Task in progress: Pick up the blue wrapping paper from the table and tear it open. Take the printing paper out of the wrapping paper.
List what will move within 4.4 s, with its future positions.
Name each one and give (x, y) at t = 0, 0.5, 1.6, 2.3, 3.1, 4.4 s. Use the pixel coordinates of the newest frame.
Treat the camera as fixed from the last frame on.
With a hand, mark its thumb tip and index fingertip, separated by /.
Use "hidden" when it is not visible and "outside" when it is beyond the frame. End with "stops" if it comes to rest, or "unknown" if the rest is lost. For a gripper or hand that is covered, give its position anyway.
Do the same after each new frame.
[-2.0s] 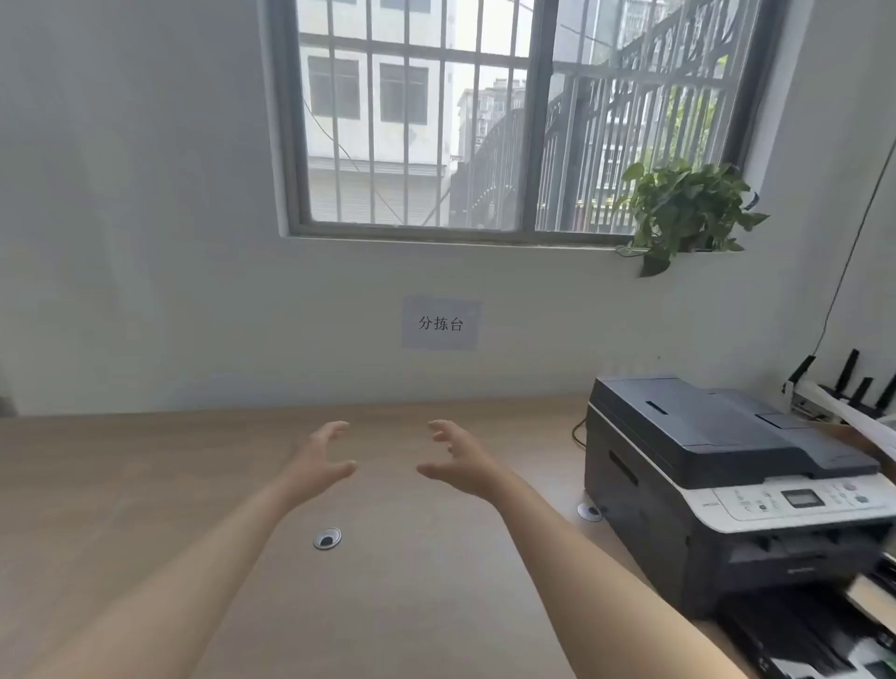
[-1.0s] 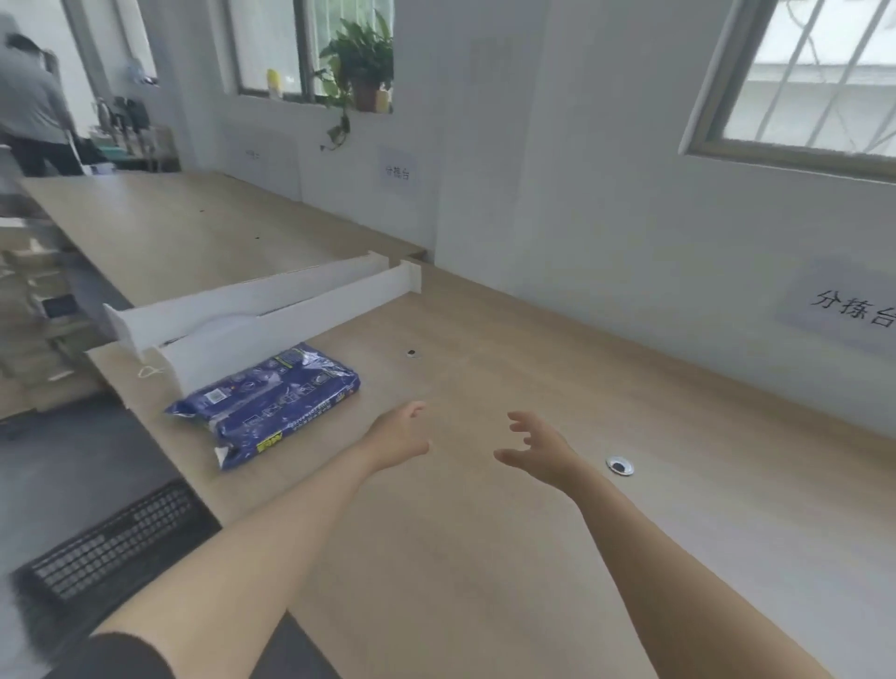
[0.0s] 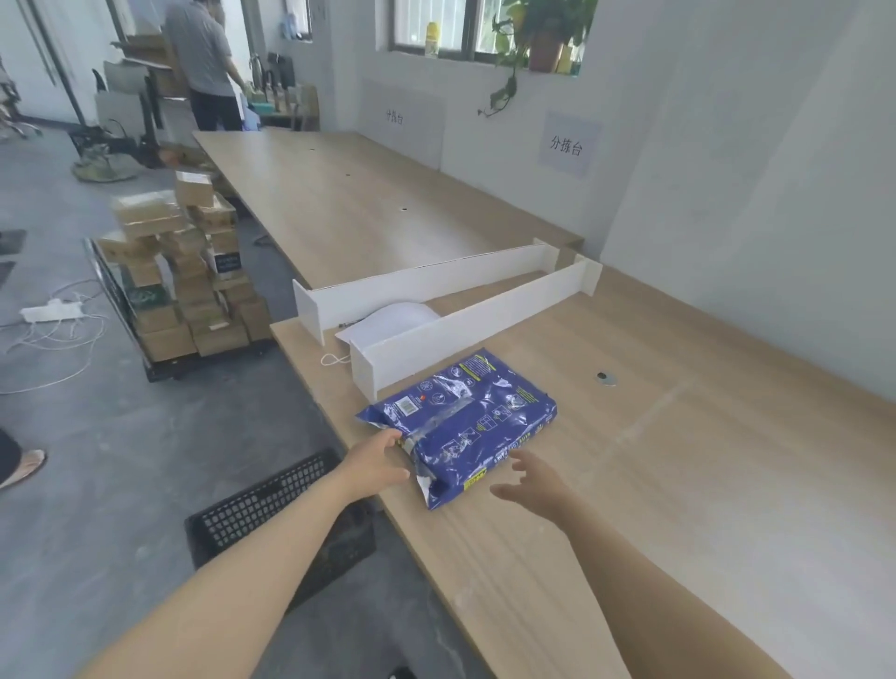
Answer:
left hand: (406, 472)/(399, 431) (409, 411)/(414, 388) (410, 411)/(442, 397) (415, 407)/(441, 399) (409, 435)/(443, 406) (386, 401)/(398, 396)
right hand: (492, 487)/(510, 450) (459, 438)/(484, 407) (467, 398)/(468, 405) (410, 447)/(412, 455) (462, 479)/(455, 469) (455, 441)/(461, 443)

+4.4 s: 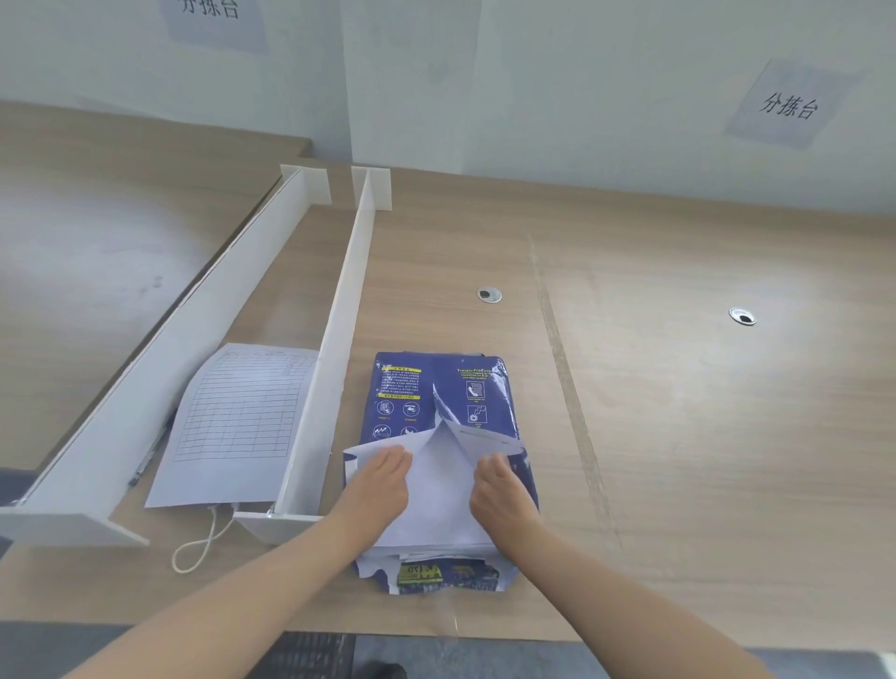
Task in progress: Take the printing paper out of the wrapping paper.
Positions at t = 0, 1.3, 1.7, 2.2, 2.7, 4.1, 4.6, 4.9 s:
blue paper ream wrapper: (441, 465) (442, 465) (443, 466) (443, 468) (442, 467) (501, 415) (501, 415) hidden
stack of white printing paper: (438, 497) (442, 492) (441, 489) (434, 479) (435, 460) (534, 345) (719, 416) outside
left hand: (355, 528)/(365, 507) (400, 533)/(399, 514) (411, 522)/(407, 518) (413, 462)/(420, 454) (385, 418)/(386, 431) (509, 286)/(534, 252) (718, 370)/(755, 278) outside
right hand: (491, 495)/(489, 488) (462, 536)/(460, 499) (481, 528)/(457, 509) (493, 542)/(465, 517) (513, 476)/(475, 459) (634, 365)/(601, 339) (779, 451)/(740, 432) outside

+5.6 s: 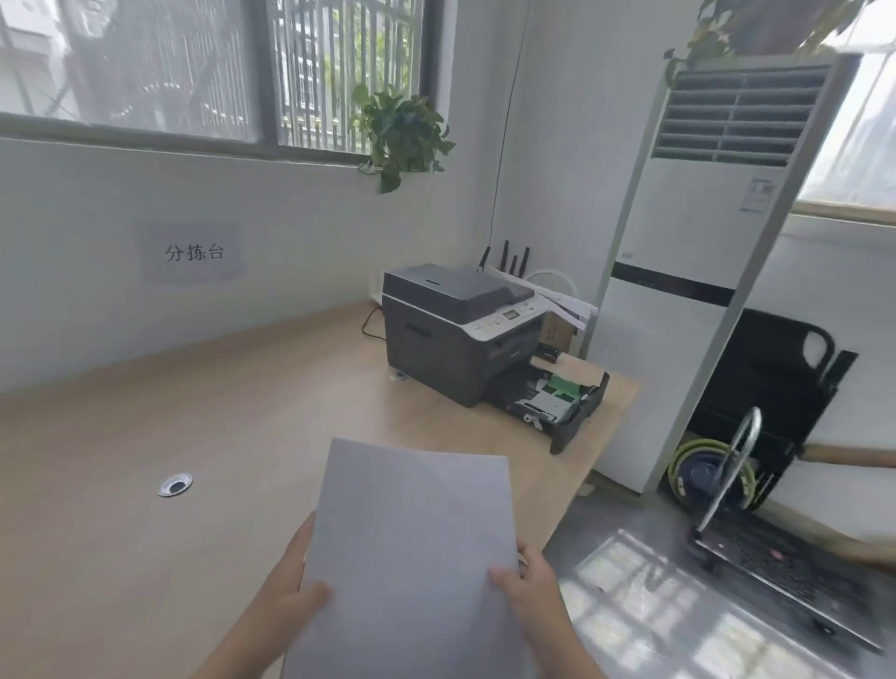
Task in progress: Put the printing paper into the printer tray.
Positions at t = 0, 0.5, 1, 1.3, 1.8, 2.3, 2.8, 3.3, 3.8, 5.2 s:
stack of white printing paper: (413, 574) (472, 433) (473, 386) (477, 364) (474, 382) (461, 388) (503, 349) (547, 346) (566, 391) (555, 398)
black printer paper tray: (550, 402) (550, 402) (550, 402) (550, 402) (550, 402) (550, 402) (559, 398) (585, 401) (576, 385) (576, 385)
left hand: (338, 593)/(350, 504) (432, 430)/(423, 387) (443, 385)/(431, 372) (454, 376)/(448, 370) (451, 390)/(449, 375) (439, 406)/(450, 381) (468, 359)/(483, 345) (526, 355)/(531, 342) (551, 398)/(550, 392) (534, 408)/(535, 406)
right hand: (491, 582)/(488, 549) (521, 420)/(512, 400) (500, 364)/(492, 355) (500, 352)/(498, 348) (493, 378)/(484, 368) (492, 388)/(480, 384) (570, 398)/(563, 405) (584, 401)/(600, 400) (588, 384)/(573, 386) (582, 390)/(568, 392)

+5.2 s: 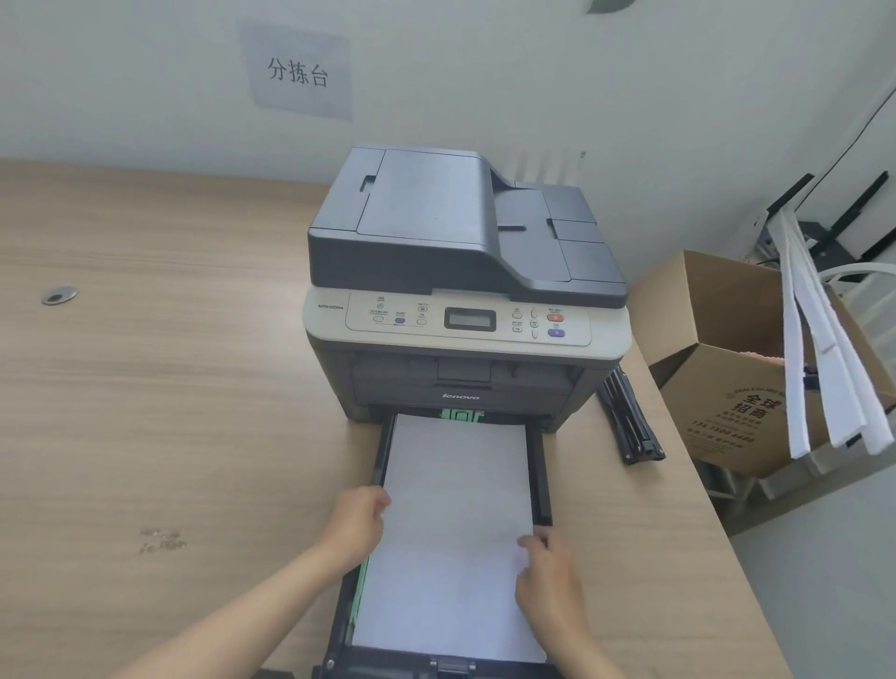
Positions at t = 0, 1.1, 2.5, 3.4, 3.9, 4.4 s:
stack of white printing paper: (454, 532) (455, 512) (459, 437) hidden hidden hidden
black printer paper tray: (452, 553) (454, 546) (462, 462) (458, 417) (457, 408) (455, 402)
left hand: (365, 512)/(391, 509) (360, 557)/(382, 550) (386, 523)/(388, 504) (366, 427)/(346, 374) (368, 415)/(341, 381) (367, 409)/(332, 375)
right hand: (539, 571)/(523, 543) (547, 557)/(540, 523) (539, 530)/(522, 496) (542, 441)/(573, 399) (537, 430)/(573, 398) (538, 423)/(575, 395)

